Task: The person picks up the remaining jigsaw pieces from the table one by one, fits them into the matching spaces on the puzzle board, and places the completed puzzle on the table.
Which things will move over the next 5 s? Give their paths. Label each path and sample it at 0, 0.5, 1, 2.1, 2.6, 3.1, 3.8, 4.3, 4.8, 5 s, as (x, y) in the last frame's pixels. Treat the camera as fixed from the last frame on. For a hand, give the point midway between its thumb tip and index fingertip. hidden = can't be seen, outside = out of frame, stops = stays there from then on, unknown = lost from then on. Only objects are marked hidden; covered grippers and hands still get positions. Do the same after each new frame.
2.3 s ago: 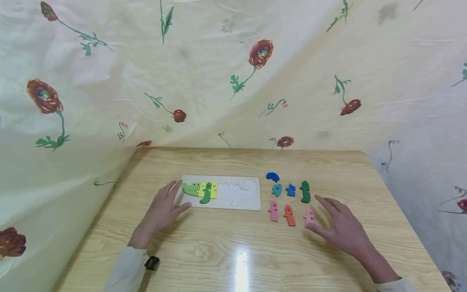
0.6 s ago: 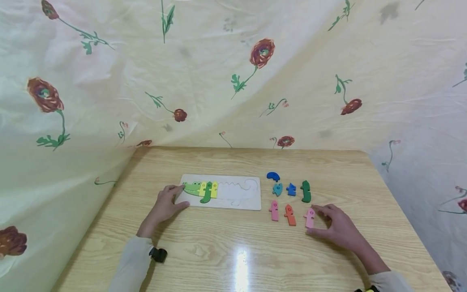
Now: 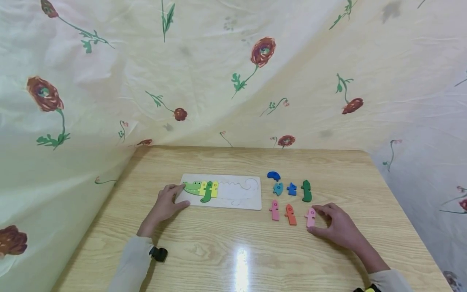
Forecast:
light pink puzzle piece: (311, 217) (313, 216) (306, 202) (270, 183) (248, 181) (232, 183) (222, 188) stops
right hand: (317, 218) (318, 216) (312, 204) (276, 184) (254, 181) (238, 184) (229, 188) stops

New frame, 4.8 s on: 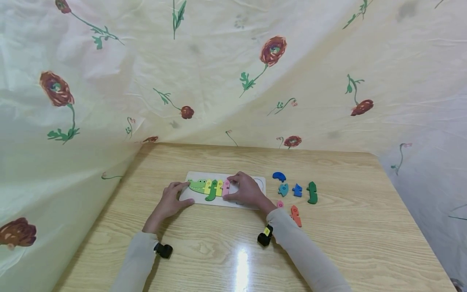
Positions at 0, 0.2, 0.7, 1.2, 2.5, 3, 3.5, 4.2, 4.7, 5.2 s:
right hand: (232, 189) (232, 189) (232, 189) (232, 189) (232, 189) (231, 189) (232, 189) (232, 189) (241, 185) (268, 184)

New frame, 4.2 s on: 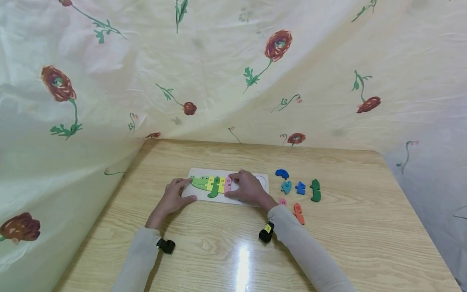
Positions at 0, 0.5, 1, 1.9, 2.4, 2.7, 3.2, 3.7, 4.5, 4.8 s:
right hand: (234, 186) (243, 182) (271, 182) (306, 201) (307, 208) (306, 211) (305, 213) (305, 214) (306, 214) (304, 209)

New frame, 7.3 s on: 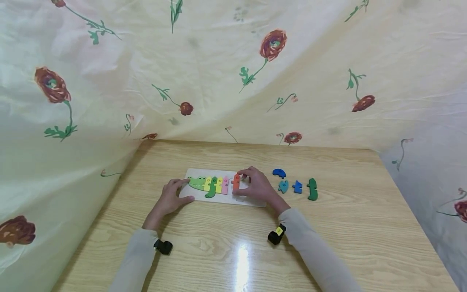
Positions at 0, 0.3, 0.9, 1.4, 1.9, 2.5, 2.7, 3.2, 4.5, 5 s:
right hand: (242, 184) (240, 184) (238, 185) (238, 186) (238, 186) (238, 186) (240, 185) (253, 184) (286, 199) (289, 205)

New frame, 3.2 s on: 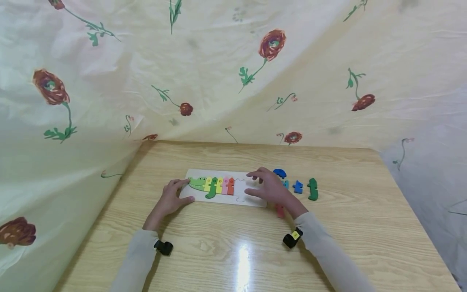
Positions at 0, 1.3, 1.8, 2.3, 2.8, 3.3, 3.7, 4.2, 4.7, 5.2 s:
darker pink puzzle piece: (280, 212) (280, 212) (280, 212) (280, 212) (286, 196) (286, 195) (286, 199) (286, 197) (285, 188) (278, 179)
right hand: (253, 184) (286, 199) (289, 206) (288, 206) (288, 207) (289, 207) (289, 207) (291, 204) (290, 195) (280, 187)

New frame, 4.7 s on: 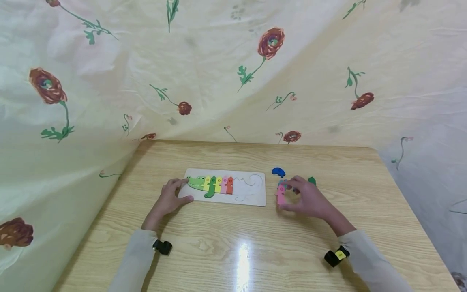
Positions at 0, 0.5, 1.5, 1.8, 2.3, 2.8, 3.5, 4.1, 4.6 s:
darker pink puzzle piece: (281, 195) (273, 187) (249, 181) (244, 182) (239, 184) (237, 184) stops
right hand: (288, 195) (279, 187) (255, 181) (251, 182) (245, 183) (244, 184) stops

